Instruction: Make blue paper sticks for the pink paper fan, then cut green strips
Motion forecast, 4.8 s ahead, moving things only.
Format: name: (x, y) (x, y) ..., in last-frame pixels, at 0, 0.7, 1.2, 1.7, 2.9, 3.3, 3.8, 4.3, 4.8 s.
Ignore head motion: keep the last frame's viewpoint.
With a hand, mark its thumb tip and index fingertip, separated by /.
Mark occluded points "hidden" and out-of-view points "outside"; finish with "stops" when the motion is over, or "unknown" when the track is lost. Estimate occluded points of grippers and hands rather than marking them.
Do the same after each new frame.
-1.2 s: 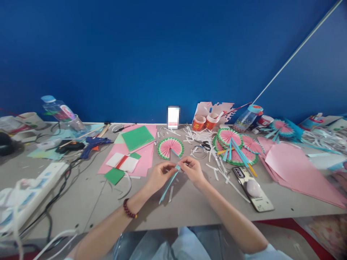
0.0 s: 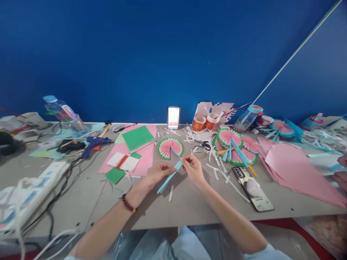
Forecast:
light blue paper stick: (169, 178) (169, 177) (174, 174) (176, 171) (179, 165) (180, 165) (179, 165) (184, 161) (184, 161)
right hand: (182, 158)/(183, 162) (178, 162)/(177, 167) (179, 161)/(181, 165) (180, 159)/(182, 164) (180, 159)/(182, 166) (181, 158)/(184, 167) (180, 161)/(179, 164) (180, 159)/(183, 169) (180, 159)/(182, 167)

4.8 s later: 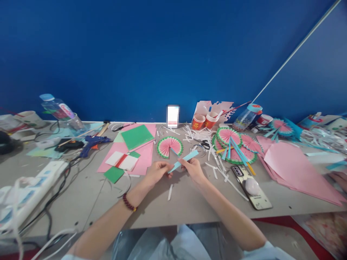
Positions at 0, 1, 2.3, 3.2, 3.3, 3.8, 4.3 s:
light blue paper stick: (183, 160) (183, 161) (174, 157) (169, 156) (169, 156) (172, 158) (170, 161)
left hand: (175, 165)/(173, 172) (174, 165)/(174, 171) (167, 158)/(167, 159) (164, 155)/(163, 156) (165, 155)/(163, 158) (166, 158)/(167, 157) (163, 156)/(167, 160)
right hand: (179, 158)/(181, 166) (176, 163)/(178, 168) (183, 156)/(183, 158) stops

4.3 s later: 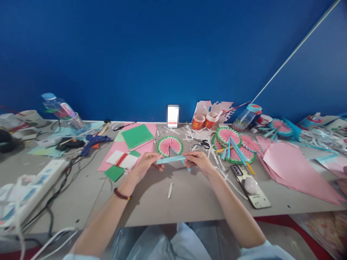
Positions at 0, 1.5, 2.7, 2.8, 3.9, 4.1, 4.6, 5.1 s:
light blue paper stick: (171, 160) (161, 180) (170, 172) (170, 172) (171, 169) (171, 168) (172, 169) (174, 165)
left hand: (163, 155)/(167, 159) (175, 172)/(174, 182) (176, 165)/(177, 171) stops
right hand: (186, 157)/(183, 155) (176, 172)/(172, 172) (177, 160)/(176, 165) (177, 159)/(176, 165) (180, 158)/(180, 164) (179, 158)/(177, 164) (177, 161)/(178, 166) (179, 158)/(177, 165)

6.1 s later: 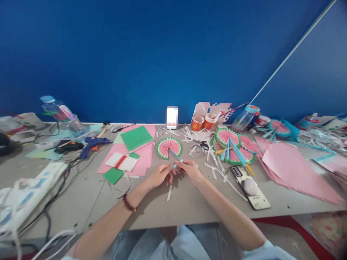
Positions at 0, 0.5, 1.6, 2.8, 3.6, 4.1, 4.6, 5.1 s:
light blue paper stick: (175, 166) (175, 165) (177, 165) (179, 162) (183, 162) (184, 160) (177, 169) (167, 177)
left hand: (175, 164)/(175, 174) (175, 166)/(177, 175) (175, 166)/(176, 174) (173, 164)/(174, 173) (174, 164)/(177, 173) (173, 164)/(174, 173) (175, 171)/(176, 180) (169, 161)/(169, 165)

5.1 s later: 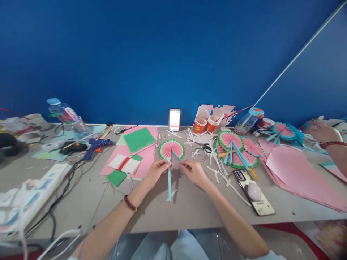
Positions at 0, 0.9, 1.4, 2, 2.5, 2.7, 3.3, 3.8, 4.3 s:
light blue paper stick: (170, 181) (160, 173) (159, 169) (160, 178) (160, 178) (161, 179) (164, 165) (168, 168) (168, 169)
white tape roll: (200, 155) (189, 150) (175, 164) (175, 161) (176, 162) (176, 162) (179, 160) (177, 161) (176, 161)
left hand: (172, 164)/(172, 168) (171, 162)/(170, 162) (167, 160)/(167, 160) (168, 159)/(169, 165) (173, 164)/(170, 170) (175, 166)/(173, 173) (173, 167)/(171, 167) (174, 168)/(176, 164) (172, 168)/(174, 168)
right hand: (182, 165)/(180, 167) (192, 155)/(191, 156) (179, 170)/(174, 170) (180, 166)/(176, 163) (183, 167)/(178, 157) (181, 170)/(177, 154) (179, 165)/(180, 152) (176, 167)/(174, 160) (174, 173)/(172, 157)

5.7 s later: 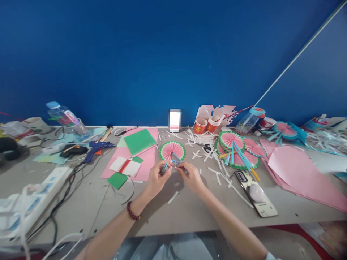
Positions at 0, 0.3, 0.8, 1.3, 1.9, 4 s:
light blue paper stick: (164, 169) (158, 164) (161, 167) (158, 165) (173, 192) (166, 178)
white tape roll: (176, 166) (173, 169) (175, 167) (174, 165) (178, 163) (202, 157)
left hand: (170, 168)/(170, 169) (168, 164)/(166, 163) (170, 166)/(171, 167) (168, 164)/(167, 162) (171, 185)/(179, 185) (166, 161)/(170, 159)
right hand: (178, 169)/(176, 170) (178, 170)/(174, 171) (177, 170)/(175, 168) (179, 168)/(177, 169) (182, 168)/(180, 170) (182, 166)/(182, 167)

